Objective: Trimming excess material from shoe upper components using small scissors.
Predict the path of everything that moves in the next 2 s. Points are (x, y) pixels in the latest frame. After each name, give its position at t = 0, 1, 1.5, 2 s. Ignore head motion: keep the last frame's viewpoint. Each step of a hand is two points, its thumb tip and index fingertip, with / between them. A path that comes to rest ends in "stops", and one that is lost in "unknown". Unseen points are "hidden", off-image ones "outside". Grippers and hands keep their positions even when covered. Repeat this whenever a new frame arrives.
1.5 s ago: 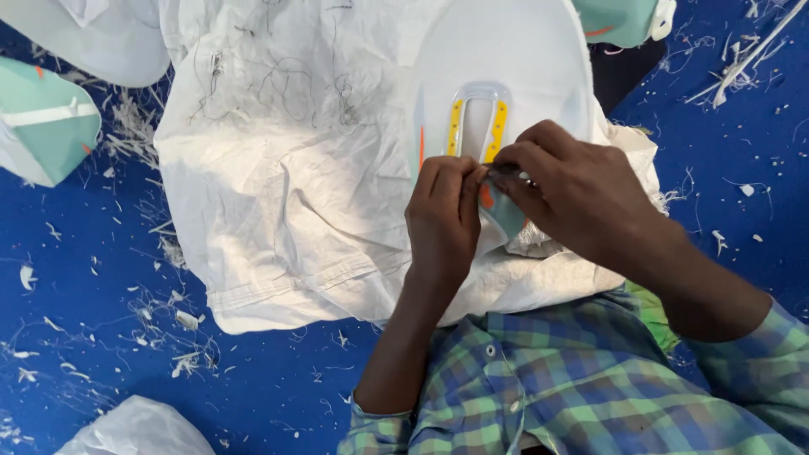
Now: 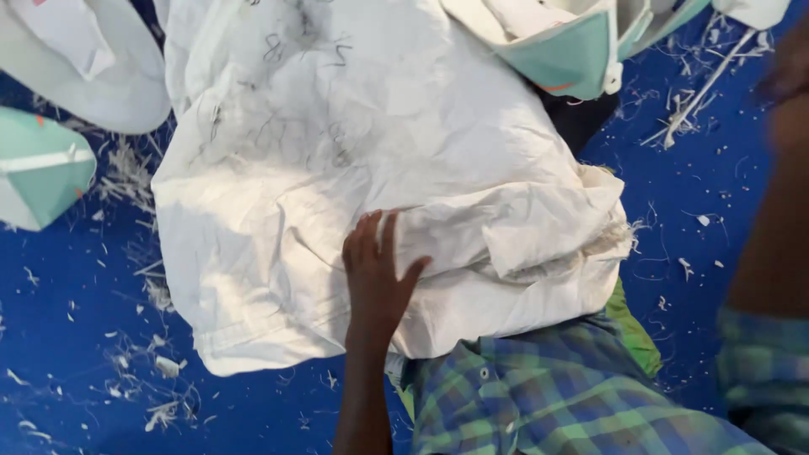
large white cloth: (373, 190) (364, 207) (388, 206) (402, 182)
left hand: (414, 253)/(380, 217) (250, 186)/(241, 221) (402, 279)/(383, 278) (425, 301)/(415, 296)

